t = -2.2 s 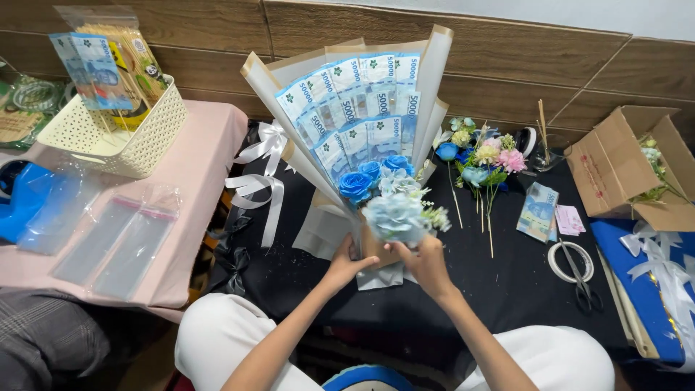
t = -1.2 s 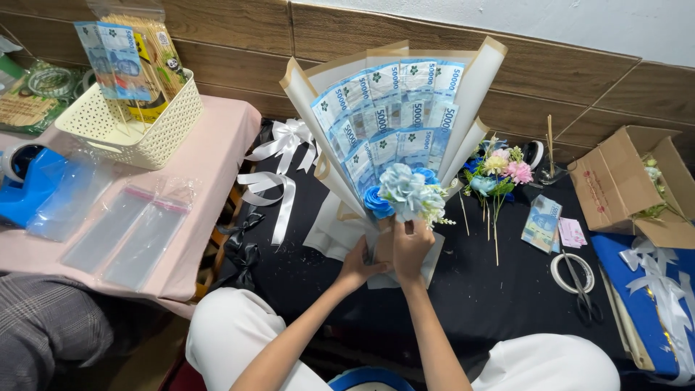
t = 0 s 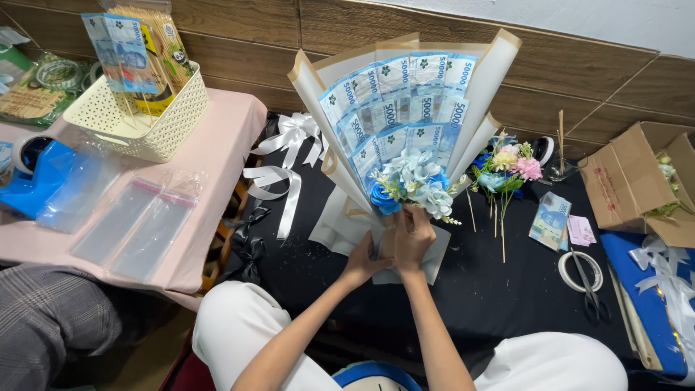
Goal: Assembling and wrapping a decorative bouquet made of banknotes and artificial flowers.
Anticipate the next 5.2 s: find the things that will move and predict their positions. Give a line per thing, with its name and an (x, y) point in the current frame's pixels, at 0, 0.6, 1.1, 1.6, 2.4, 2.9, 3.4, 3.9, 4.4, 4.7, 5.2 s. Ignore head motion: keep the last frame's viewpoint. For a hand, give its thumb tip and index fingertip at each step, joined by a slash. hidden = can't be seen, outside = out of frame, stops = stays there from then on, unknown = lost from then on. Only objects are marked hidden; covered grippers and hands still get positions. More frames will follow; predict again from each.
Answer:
pale blue artificial hydrangea sprig: (418, 182) (422, 187) (416, 187) (424, 192) (428, 191) (428, 193) (442, 191) (432, 184) (426, 191) (420, 196) (410, 193)
right hand: (396, 204)/(399, 207) (399, 208)/(402, 208) (397, 212)/(400, 210) (409, 208)/(406, 225) (404, 205)/(401, 218) (408, 212)/(403, 217) (410, 206)/(409, 206) (408, 203)/(404, 203) (406, 209)/(403, 226) (405, 221)/(402, 223) (400, 214)/(397, 220)

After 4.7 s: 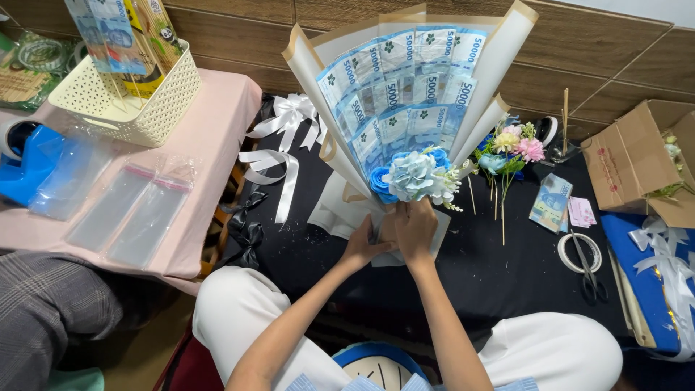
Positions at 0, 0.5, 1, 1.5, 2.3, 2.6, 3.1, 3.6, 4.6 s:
banknote bouquet with blue roses: (399, 133) (395, 130) (402, 132) (401, 136) (401, 138) (396, 139) (393, 141) (385, 144) (367, 181)
pale blue artificial hydrangea sprig: (419, 178) (409, 175) (412, 176) (410, 183) (413, 183) (414, 188) (405, 185) (401, 175) (380, 175)
left hand: (396, 245)/(370, 215) (395, 243)/(371, 213) (396, 242)/(373, 206) (396, 235)/(376, 203) (395, 198)/(375, 187) (383, 196)/(375, 200) (386, 184)/(374, 181) (375, 180)/(365, 190) (356, 177)/(360, 202)
right hand: (404, 204)/(401, 206) (398, 196)/(396, 203) (405, 198)/(403, 210) (402, 203)/(399, 219) (402, 200)/(401, 219) (405, 206)/(405, 222) (386, 202)/(397, 215) (388, 194)/(393, 208) (370, 196)/(372, 200)

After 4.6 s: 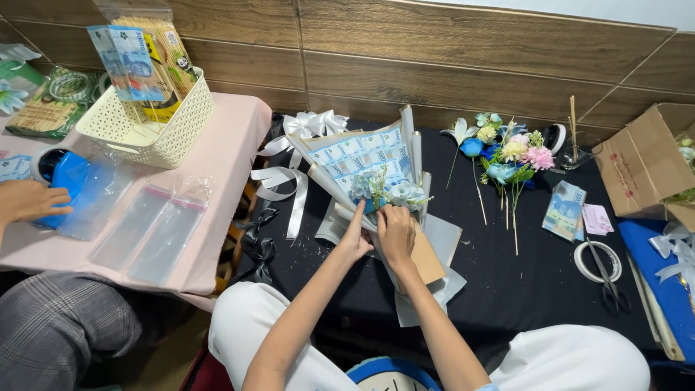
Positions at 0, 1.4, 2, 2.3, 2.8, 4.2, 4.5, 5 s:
banknote bouquet with blue roses: (375, 195) (374, 197) (373, 199) (373, 197) (377, 197) (375, 200) (380, 189) (383, 168)
pale blue artificial hydrangea sprig: (388, 190) (387, 190) (387, 193) (389, 193) (389, 193) (396, 196) stops
left hand: (364, 192)/(369, 216) (374, 202)/(371, 215) (373, 200)/(369, 215) (374, 199)/(366, 214) (387, 214)/(378, 220) (405, 238)/(369, 219) stops
right hand: (378, 211)/(380, 215) (380, 212)/(383, 217) (382, 218)/(383, 223) (384, 219)/(384, 225) (384, 217)/(387, 224) (398, 225)/(395, 220) (384, 218)/(391, 216) (388, 219)/(392, 227)

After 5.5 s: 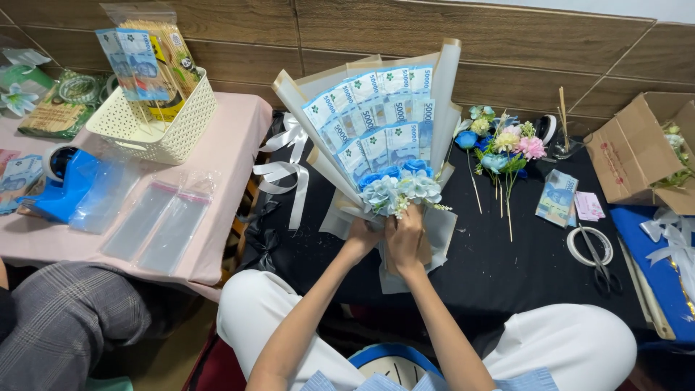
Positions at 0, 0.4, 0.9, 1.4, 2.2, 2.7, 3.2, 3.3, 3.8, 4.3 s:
right hand: (388, 208)/(392, 220) (389, 206)/(392, 212) (391, 209)/(395, 213) (392, 209)/(394, 213) (387, 208)/(398, 197) (387, 211)/(396, 194) (391, 217)/(397, 197) (392, 213)/(398, 196) (423, 218)/(425, 214) (411, 204)/(439, 190)

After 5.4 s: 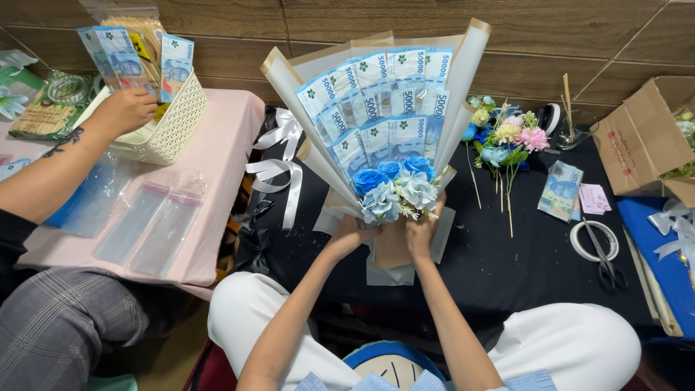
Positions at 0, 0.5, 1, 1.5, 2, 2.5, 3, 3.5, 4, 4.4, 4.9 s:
banknote bouquet with blue roses: (383, 149) (382, 150) (384, 150) (381, 149) (376, 150) (376, 148) (375, 147) (377, 147) (384, 152) (386, 154) (398, 164)
left hand: (387, 227)/(372, 220) (388, 225)/(374, 213) (386, 226)/(369, 205) (386, 225)/(368, 206) (385, 222)/(369, 206) (383, 223)/(362, 203) (385, 223)/(363, 196) (382, 225)/(362, 198) (387, 231)/(368, 194) (387, 233)/(368, 197) (392, 241)/(378, 206)
right hand: (400, 203)/(436, 184) (403, 212)/(427, 192) (405, 217)/(424, 191) (416, 212)/(426, 193) (409, 201)/(412, 188) (414, 194)/(411, 181) (385, 198)/(383, 184) (446, 182)/(452, 157) (406, 235)/(414, 222) (406, 236)/(410, 230) (413, 239)/(416, 224)

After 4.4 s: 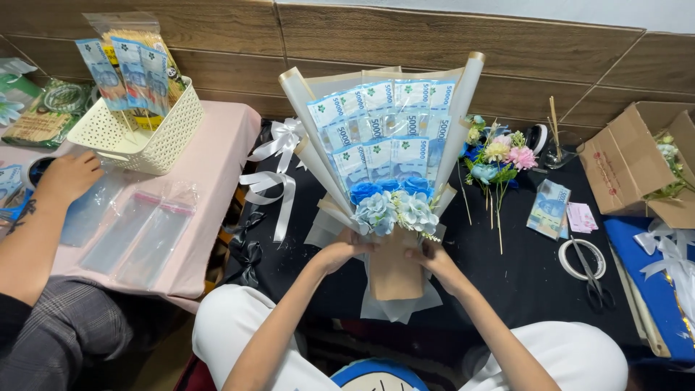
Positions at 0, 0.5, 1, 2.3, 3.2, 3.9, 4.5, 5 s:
banknote bouquet with blue roses: (387, 172) (398, 181) (401, 185) (466, 175) (407, 197) stops
pale blue artificial hydrangea sprig: (395, 214) (400, 221) (401, 226) (466, 178) (408, 204) (408, 202) stops
translucent grey wrapping sheet: (329, 231) (329, 231) (329, 231) (366, 223) (365, 240) (371, 252) (400, 250) (405, 255)
left hand: (386, 251)/(367, 213) (391, 259)/(377, 222) (387, 262)/(372, 224) (333, 218)/(317, 197) (347, 243)/(339, 234) (354, 234)/(370, 238) (386, 265)/(388, 243) (374, 249)/(372, 242)
right hand: (404, 253)/(407, 247) (411, 257)/(413, 241) (413, 265)/(418, 246) (463, 218)/(462, 222) (421, 239)/(427, 243) (431, 234)/(434, 231) (416, 251)/(417, 251) (424, 254)/(424, 261)

